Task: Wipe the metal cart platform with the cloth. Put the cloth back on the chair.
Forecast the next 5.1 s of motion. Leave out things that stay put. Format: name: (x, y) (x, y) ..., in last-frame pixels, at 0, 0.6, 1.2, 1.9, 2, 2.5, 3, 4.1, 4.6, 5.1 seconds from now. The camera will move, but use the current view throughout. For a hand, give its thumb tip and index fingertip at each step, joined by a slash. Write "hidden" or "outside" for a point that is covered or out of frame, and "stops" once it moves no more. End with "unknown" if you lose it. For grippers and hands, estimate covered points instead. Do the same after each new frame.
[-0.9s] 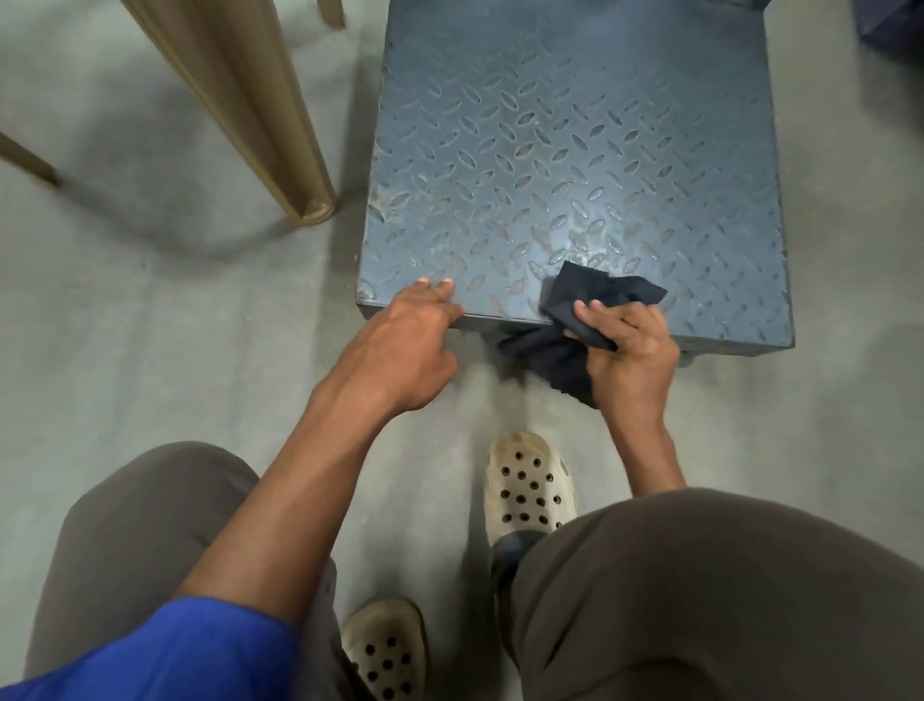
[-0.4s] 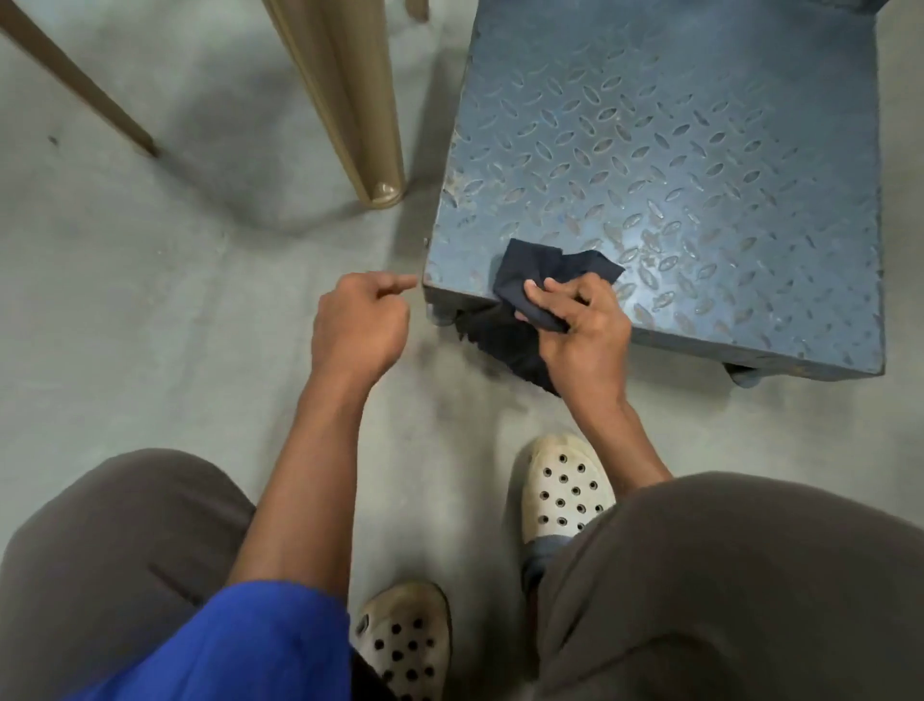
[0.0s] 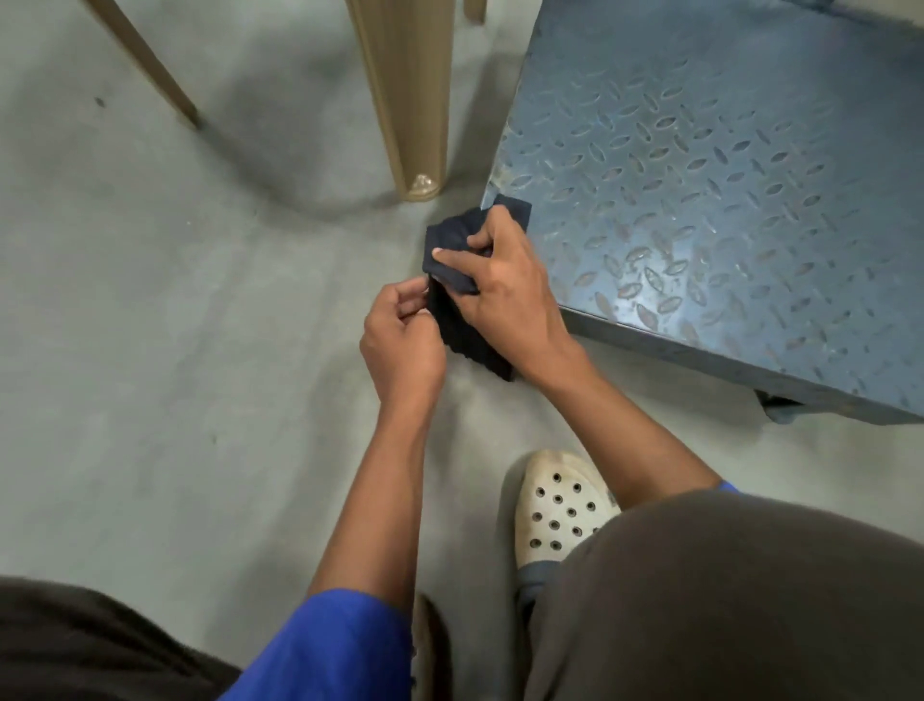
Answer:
dark navy cloth: (459, 275) (476, 297) (474, 281) (495, 208) (505, 149) (514, 106) (532, 65) hidden hidden hidden
left hand: (421, 325)/(431, 283) (435, 314)/(442, 283) (425, 328)/(433, 266) (464, 280)/(448, 216) (481, 268)/(472, 204) (519, 189)/(498, 158) (520, 173)/(501, 162) unknown
right hand: (454, 269)/(449, 245) (479, 299)/(458, 287) (481, 234)/(461, 227) (508, 155)/(479, 154) (526, 106)/(500, 101) (533, 64)/(507, 48) (563, 21)/(531, 6) unknown

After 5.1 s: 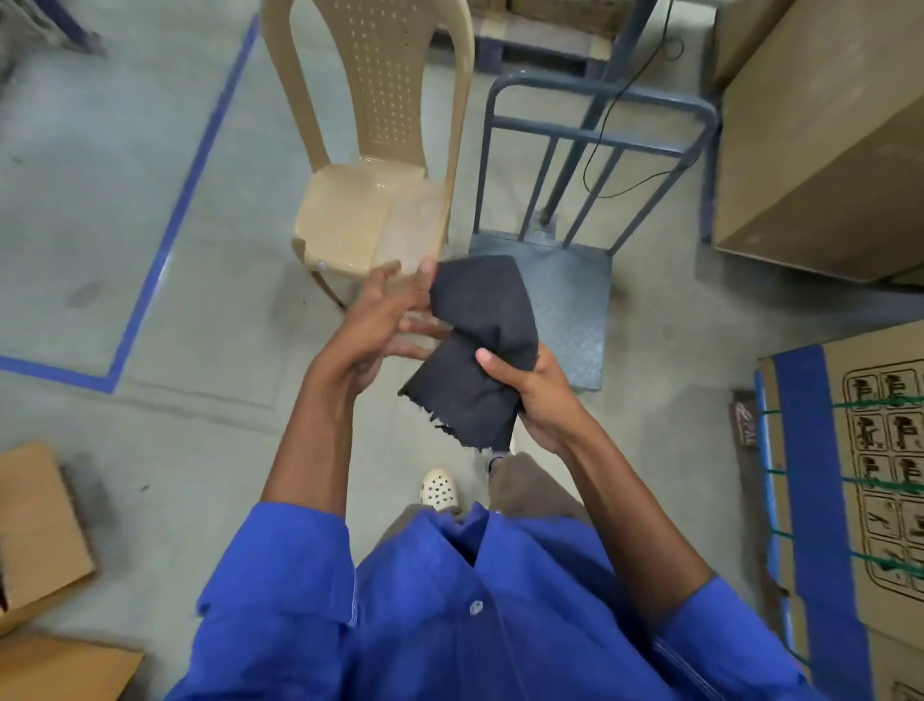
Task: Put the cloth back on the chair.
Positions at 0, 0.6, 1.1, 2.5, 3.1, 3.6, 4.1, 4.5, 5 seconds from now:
dark navy cloth: (475, 347) (487, 345) (448, 340) (434, 243) (369, 204) (394, 178) (410, 220) stops
left hand: (439, 267)/(428, 270) (462, 377)/(446, 343) (457, 284)/(465, 287) (430, 196)/(427, 199) (364, 173)/(373, 177) (397, 151)/(402, 154) (401, 221)/(402, 208) (399, 214)/(400, 206) (402, 216)/(393, 188)
right hand: (479, 357)/(480, 336) (486, 312)/(495, 296) (440, 341)/(441, 334) (427, 239)/(436, 234) (372, 207)/(383, 211) (405, 150)/(412, 157) (422, 209)/(428, 217) (421, 206)/(426, 220) (428, 213)/(441, 222)

